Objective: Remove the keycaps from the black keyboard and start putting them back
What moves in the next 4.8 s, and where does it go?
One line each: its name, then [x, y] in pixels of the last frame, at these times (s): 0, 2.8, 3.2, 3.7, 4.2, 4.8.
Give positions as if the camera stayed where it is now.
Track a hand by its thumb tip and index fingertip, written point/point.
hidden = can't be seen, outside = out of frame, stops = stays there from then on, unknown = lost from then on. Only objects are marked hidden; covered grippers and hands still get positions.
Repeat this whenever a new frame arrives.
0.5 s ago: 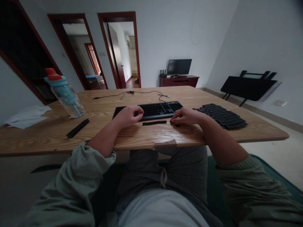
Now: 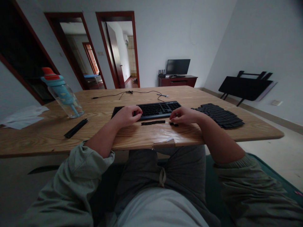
black keycap: hidden hidden hidden [213, 127] [213, 127] [204, 124]
left hand: [140, 116]/[141, 115] [134, 174]/[134, 162] stops
right hand: [171, 122]/[171, 121] [196, 107]/[195, 107] [199, 107]/[197, 107] [221, 124]/[217, 124] unknown

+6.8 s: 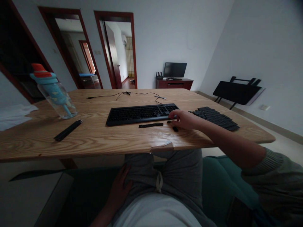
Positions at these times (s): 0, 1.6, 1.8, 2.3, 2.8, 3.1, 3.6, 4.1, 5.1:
black keycap: hidden hidden hidden hidden hidden [202, 125] [193, 128] [191, 127] [176, 124]
right hand: [171, 123]/[169, 120] [167, 123]/[166, 124] [177, 114]/[176, 114] [218, 131]/[217, 131] unknown

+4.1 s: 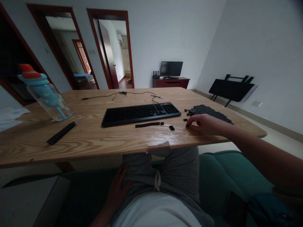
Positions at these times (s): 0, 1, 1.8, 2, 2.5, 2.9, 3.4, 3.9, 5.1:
black keycap: [187, 125] [173, 123] stops
right hand: [189, 127]/[187, 126] [175, 125]/[172, 126] [165, 124]/[162, 125] [165, 124]/[162, 125] [169, 117]/[168, 118] [195, 119]/[193, 119] [185, 121]/[183, 122] [183, 119]/[182, 122] unknown

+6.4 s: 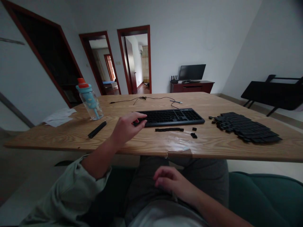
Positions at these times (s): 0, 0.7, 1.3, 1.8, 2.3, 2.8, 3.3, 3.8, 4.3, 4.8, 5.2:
left hand: [144, 120]/[145, 115] [131, 113]/[132, 113] stops
right hand: [156, 179]/[154, 179] [159, 178]/[161, 182] stops

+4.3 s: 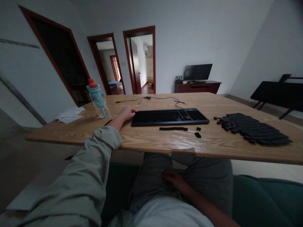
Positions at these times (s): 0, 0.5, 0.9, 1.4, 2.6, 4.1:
black keycap: [198, 129] [198, 129] [198, 129] [198, 129] [198, 129] [191, 129]
right hand: [163, 176]/[164, 181] [163, 177]/[164, 181] [164, 177]/[164, 180] [164, 178]/[164, 181] [263, 144]/[258, 141] [193, 129]/[191, 130]

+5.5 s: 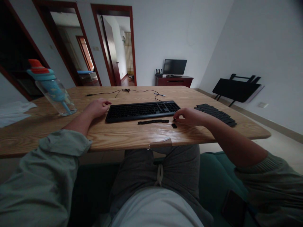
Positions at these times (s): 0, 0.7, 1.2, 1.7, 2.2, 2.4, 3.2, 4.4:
right hand: [177, 120]/[174, 121] [176, 125]/[173, 125] [174, 124]/[174, 125] [175, 121]/[174, 122] [177, 126]/[175, 125] [177, 128]/[175, 126] [178, 125]/[178, 123] [174, 121]/[172, 121]

